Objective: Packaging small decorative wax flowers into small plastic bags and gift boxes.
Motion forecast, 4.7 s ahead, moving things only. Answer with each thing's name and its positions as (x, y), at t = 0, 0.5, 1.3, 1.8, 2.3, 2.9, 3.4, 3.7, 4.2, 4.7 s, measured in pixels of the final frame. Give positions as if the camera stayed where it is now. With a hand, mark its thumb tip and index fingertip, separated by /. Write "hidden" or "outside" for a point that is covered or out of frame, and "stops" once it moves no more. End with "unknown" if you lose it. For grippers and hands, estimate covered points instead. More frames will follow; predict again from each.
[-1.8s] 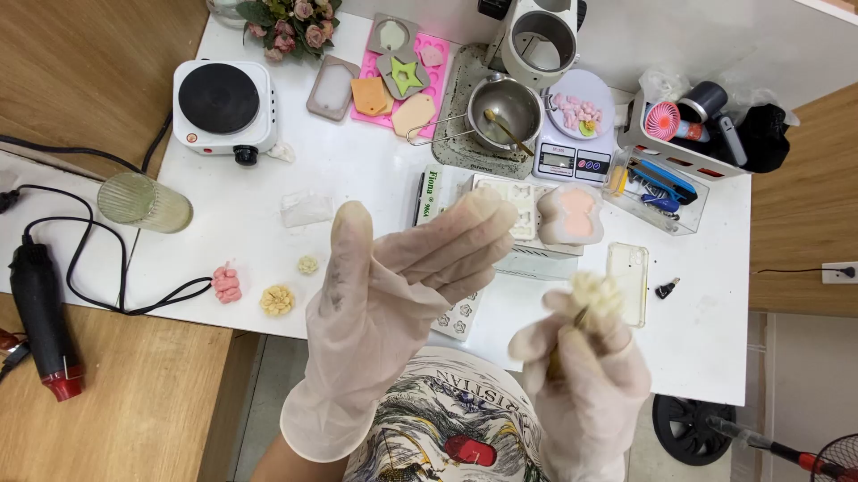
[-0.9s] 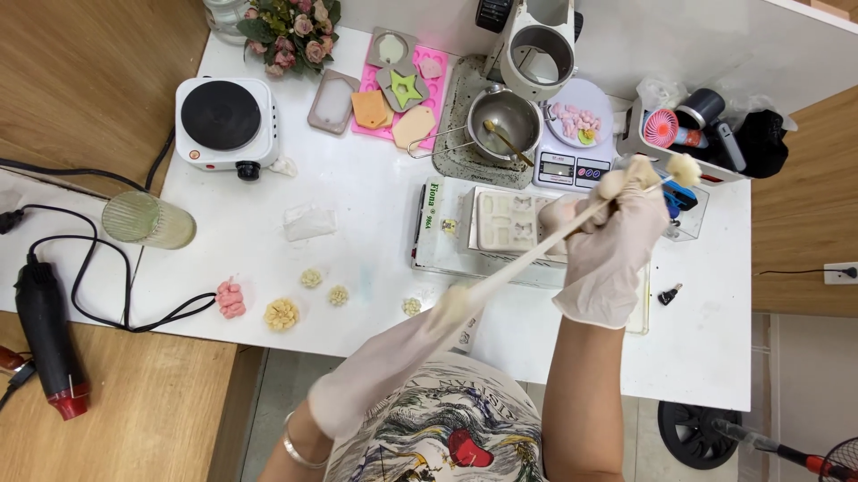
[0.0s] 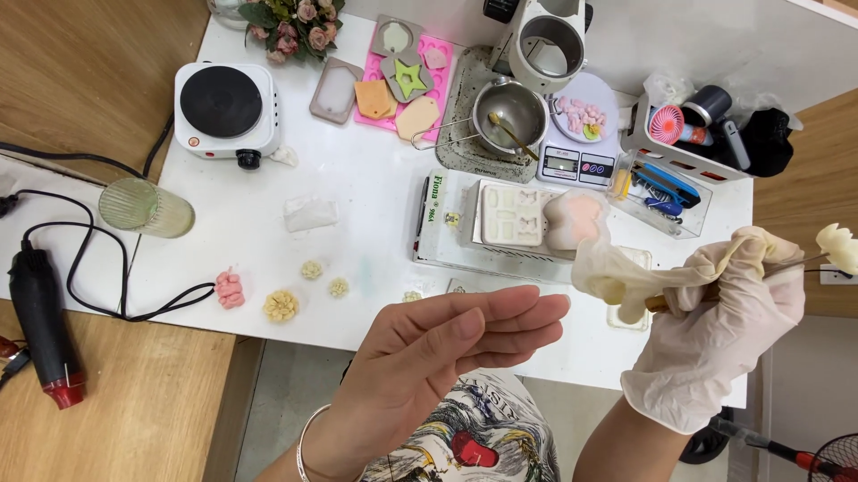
cream wax flower: (839, 246) (826, 252) (810, 251) (810, 252) (690, 243) (593, 256) (665, 251) (722, 247) (732, 247) (723, 248)
wooden-handled awl: (727, 287) (714, 292) (701, 293) (703, 294) (619, 294) (567, 284) (614, 285) (649, 286) stops
white latex glove: (630, 277) (625, 281) (615, 283) (612, 283) (559, 286) (489, 280) (531, 309) (562, 281) (574, 296) (553, 292)
left hand: (470, 310)/(528, 290) (493, 310)/(541, 312) (504, 314)/(552, 295) (507, 316)/(557, 298) (446, 252)/(463, 255) (425, 279)/(438, 270) (407, 256)/(454, 249) (433, 259)/(513, 253) (484, 261)/(547, 251) (479, 215)/(531, 220)
right hand: (769, 234)/(742, 248) (750, 244)/(726, 252) (736, 242)/(712, 255) (735, 241)/(711, 257) (618, 253)/(613, 258) (529, 275)/(521, 270) (585, 267)/(585, 275) (636, 252)/(634, 255) (645, 253)/(642, 255) (637, 255)/(635, 256)

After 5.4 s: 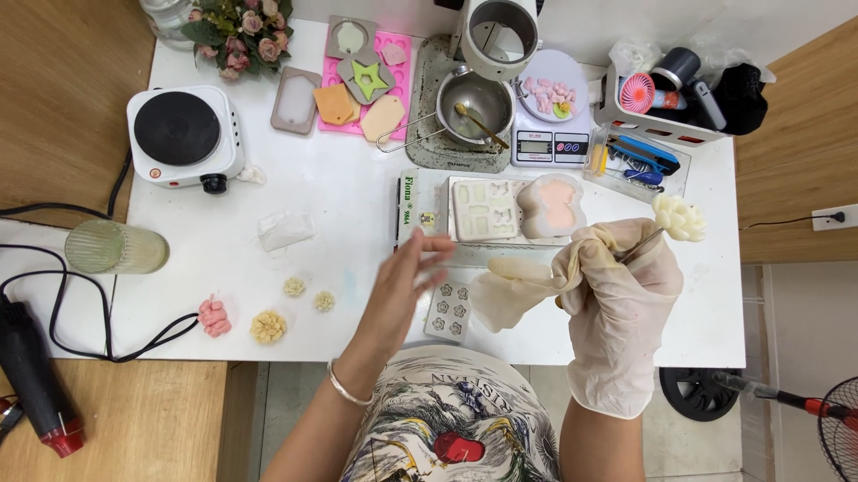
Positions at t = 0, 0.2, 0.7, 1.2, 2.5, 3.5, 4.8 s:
cream wax flower: (680, 218) (677, 198) (564, 204) (662, 190) (679, 198) (672, 201) (662, 202)
wooden-handled awl: (614, 265) (607, 251) (605, 244) (602, 238) (617, 246) (610, 251) (606, 251)
white latex glove: (523, 285) (508, 283) (386, 218) (544, 224) (557, 229) (547, 233) (539, 236)
left hand: (416, 235)/(452, 250) (453, 275)/(474, 283) (358, 242)/(379, 229) (431, 284)/(487, 253) (508, 303)/(544, 284) (507, 316)/(550, 302) (514, 320)/(556, 295)
right hand: (594, 234)/(594, 236) (590, 221)/(587, 227) (491, 233)/(518, 199) (582, 209)/(575, 216) (603, 214)/(602, 221) (598, 217)/(595, 230) (592, 220)/(586, 232)

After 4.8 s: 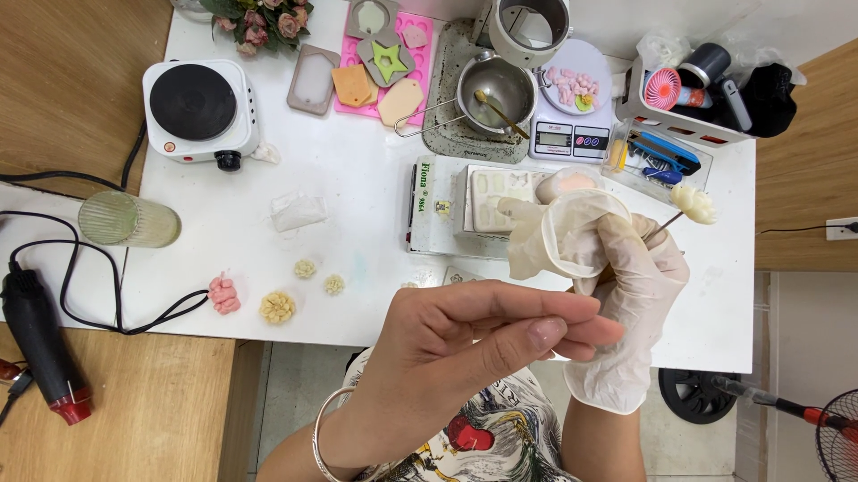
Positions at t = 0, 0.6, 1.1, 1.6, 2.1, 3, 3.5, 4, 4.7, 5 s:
cream wax flower: (693, 204) (694, 202) (578, 194) (455, 250) (424, 240) (402, 248) (473, 157) (464, 177) (402, 245) (423, 238)
wooden-handled awl: (630, 252) (631, 252) hidden hidden hidden hidden hidden hidden (405, 259) (410, 265)
white latex glove: (560, 234) (561, 234) (510, 229) (406, 191) (390, 226) (381, 204) (400, 255) (402, 233) (383, 205) (384, 226)
left hand: (545, 326)/(586, 300) (550, 326)/(583, 283) (476, 248)/(505, 250) (411, 211)/(421, 193) (412, 247)/(407, 226) (392, 188)/(392, 180) (428, 272)/(431, 258) (407, 225)/(415, 205) (359, 210)/(403, 207) (360, 213)/(384, 199)
right hand: (617, 220)/(611, 231) (619, 220)/(614, 227) (536, 223)/(530, 225) (434, 262)/(437, 252) (416, 255)/(411, 237) (398, 263)/(405, 256) (429, 212)/(425, 212) (440, 208)/(443, 189) (401, 256)/(396, 238) (396, 266)/(396, 265)

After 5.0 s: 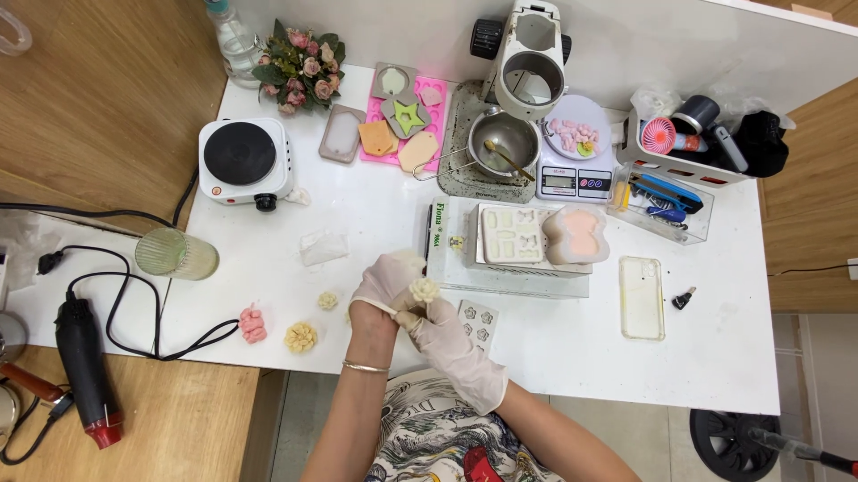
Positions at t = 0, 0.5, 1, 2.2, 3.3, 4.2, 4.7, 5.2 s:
cream wax flower: (424, 291) (394, 316) (415, 250) (459, 223) (474, 202) (393, 301) (362, 351) (453, 217)
wooden-handled awl: (410, 316) (394, 336) (421, 284) (465, 258) (473, 245) (399, 326) (383, 360) (456, 266)
white latex glove: (389, 280) (392, 293) (365, 333) (392, 327) (391, 331) (387, 275) (396, 298) (378, 305)
left hand: (369, 268)/(391, 255) (375, 263)/(416, 275) (372, 306)/(396, 310) (385, 310)/(402, 308) (371, 303)/(422, 291) (412, 280)/(412, 261) (435, 309)/(440, 299) (427, 309)/(437, 276)
right hand: (398, 317)/(398, 316) (382, 336)/(385, 323) (409, 286)/(405, 293) (440, 284)/(464, 268) (439, 261)/(462, 251) (384, 326)/(389, 315) (368, 359)/(372, 352) (434, 237)/(420, 241)

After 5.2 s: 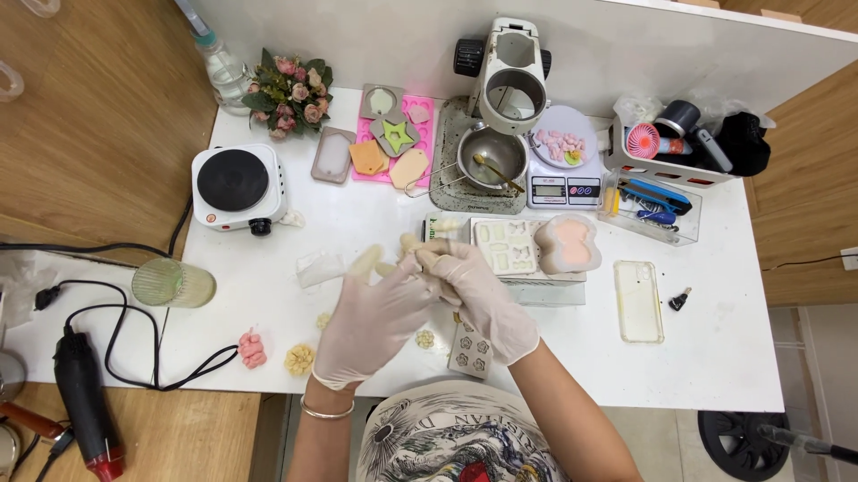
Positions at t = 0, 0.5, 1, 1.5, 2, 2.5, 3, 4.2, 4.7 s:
cream wax flower: (445, 226) (516, 240) (428, 282) (383, 321) (355, 330) (399, 296) (490, 377) (639, 207) (644, 221)
wooden-handled awl: (450, 274) (507, 272) (425, 320) (395, 340) (378, 347) (416, 313) (467, 356) (585, 250) (589, 266)
white latex glove: (375, 316) (401, 312) (386, 282) (379, 280) (370, 272) (354, 229) (445, 227) (419, 324) (424, 326)
left hand: (424, 318)/(432, 285) (439, 317)/(459, 291) (375, 262)/(399, 254) (368, 249)/(416, 242) (340, 241)/(390, 218) (283, 206)/(334, 150) (348, 152)/(466, 80) (328, 266)/(513, 250) (335, 261)/(516, 257)
right hand: (427, 247)/(414, 252) (474, 270)/(476, 248) (407, 308)/(406, 311) (374, 341)/(373, 333) (353, 351)/(353, 337) (392, 316)/(390, 306) (440, 332)/(451, 335) (537, 225)/(524, 228) (529, 239)/(519, 239)

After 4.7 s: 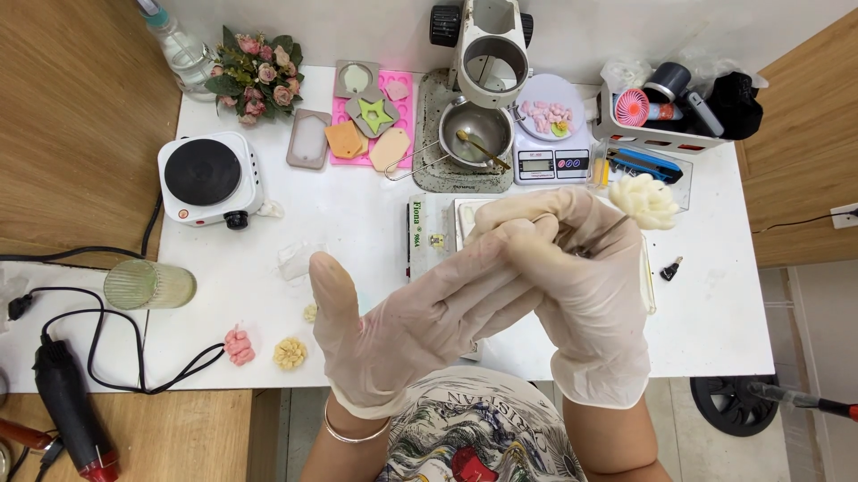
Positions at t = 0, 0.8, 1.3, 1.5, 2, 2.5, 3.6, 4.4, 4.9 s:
cream wax flower: (643, 199) (480, 264) (511, 282) (512, 287) (512, 287) (480, 261) (462, 262) (457, 258) (393, 300)
wooden-handled awl: (585, 250) hidden hidden hidden hidden (532, 299) (518, 303) (512, 293) (469, 297)
white latex glove: (413, 321) (398, 309) (411, 325) (413, 324) (412, 323) (397, 307) (401, 304) (411, 315) (381, 342)
left hand: (312, 258)/(507, 243) (502, 302)/(481, 238) (520, 320)/(512, 256) (524, 322)/(514, 260) (526, 321)/(511, 262) (493, 289)/(477, 237) (481, 295)/(460, 243) (393, 259)/(452, 229) (362, 285)/(387, 275)
right hand: (521, 224)/(510, 224) (452, 283)/(447, 269) (475, 293)/(480, 278) (480, 292)/(483, 277) (473, 294)/(481, 276) (506, 258)/(493, 277) (497, 264)/(480, 265) (483, 260)/(479, 258) (442, 295)/(438, 285)

